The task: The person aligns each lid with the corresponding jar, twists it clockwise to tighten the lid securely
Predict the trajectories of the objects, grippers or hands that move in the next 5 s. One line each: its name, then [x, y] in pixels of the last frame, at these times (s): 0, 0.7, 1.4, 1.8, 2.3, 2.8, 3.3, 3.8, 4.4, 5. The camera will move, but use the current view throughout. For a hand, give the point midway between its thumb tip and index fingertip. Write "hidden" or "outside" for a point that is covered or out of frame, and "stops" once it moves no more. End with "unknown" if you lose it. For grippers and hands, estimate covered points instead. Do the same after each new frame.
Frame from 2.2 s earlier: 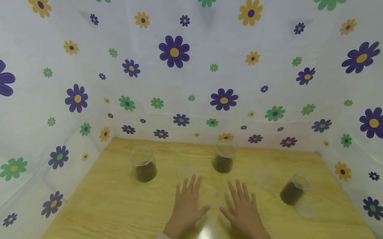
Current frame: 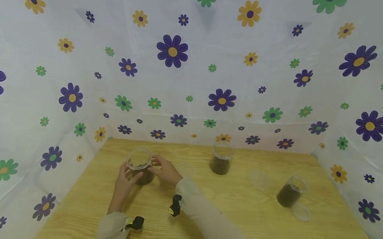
clear jar of dark beans: [142, 167] [147, 177] [155, 186] [158, 189] [163, 194] stops
left hand: [133, 162] [139, 171] [145, 180] [149, 184] [153, 188] [152, 185] [155, 185] [157, 186] stops
right hand: [146, 159] [152, 167] [159, 177] [163, 182] [167, 187] [174, 177] [177, 165] [171, 169] [170, 171] [172, 172]

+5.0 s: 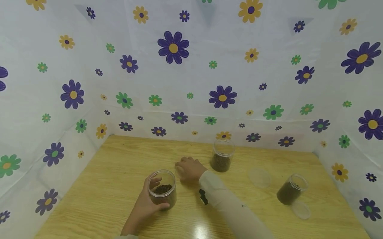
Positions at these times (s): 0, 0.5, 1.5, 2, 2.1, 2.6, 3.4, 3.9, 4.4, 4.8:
clear jar of dark beans: [163, 190] [163, 190] [172, 187] [174, 187] [176, 187] [186, 188] [192, 189] [193, 189] stops
translucent round plastic lid: [183, 173] [184, 173] [197, 176] [204, 179] [206, 178] [212, 178] [218, 179] [219, 179] [215, 184] [213, 186]
left hand: [159, 184] [160, 186] [168, 185] [168, 185] [169, 185] [177, 186] [183, 186] [185, 186] stops
right hand: [173, 169] [175, 170] [186, 171] [194, 173] [195, 173] [200, 174] [206, 173] [206, 173] [203, 178] [200, 180]

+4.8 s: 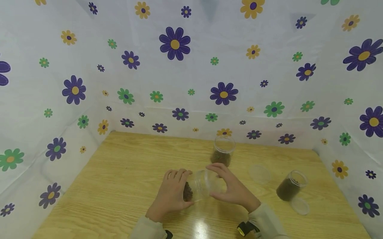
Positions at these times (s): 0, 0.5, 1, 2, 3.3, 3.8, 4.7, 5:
translucent round plastic lid: [213, 182] [211, 185] stops
right hand: [201, 176] [199, 180] [198, 181] stops

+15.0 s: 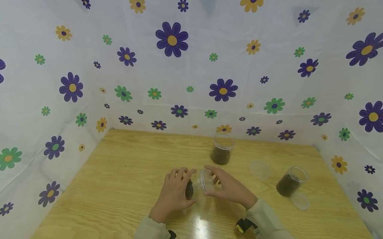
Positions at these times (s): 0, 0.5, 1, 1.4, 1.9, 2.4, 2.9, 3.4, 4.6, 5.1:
clear jar of dark beans: [197, 185] [196, 185] [195, 186] [196, 185] [195, 185] [195, 186] [195, 186] [194, 185] [187, 181] [182, 176]
translucent round plastic lid: [207, 182] [206, 183] [205, 183] [206, 183] [205, 183] [205, 183] [205, 182] [204, 182] [193, 178] [185, 172]
left hand: [190, 181] [190, 181] [189, 182] [190, 181] [189, 181] [189, 181] [189, 181] [188, 182] [179, 178] [174, 174]
right hand: [198, 175] [197, 180] [196, 179] [196, 178] [196, 178] [195, 177] [195, 176] [194, 176] [187, 177] [181, 172]

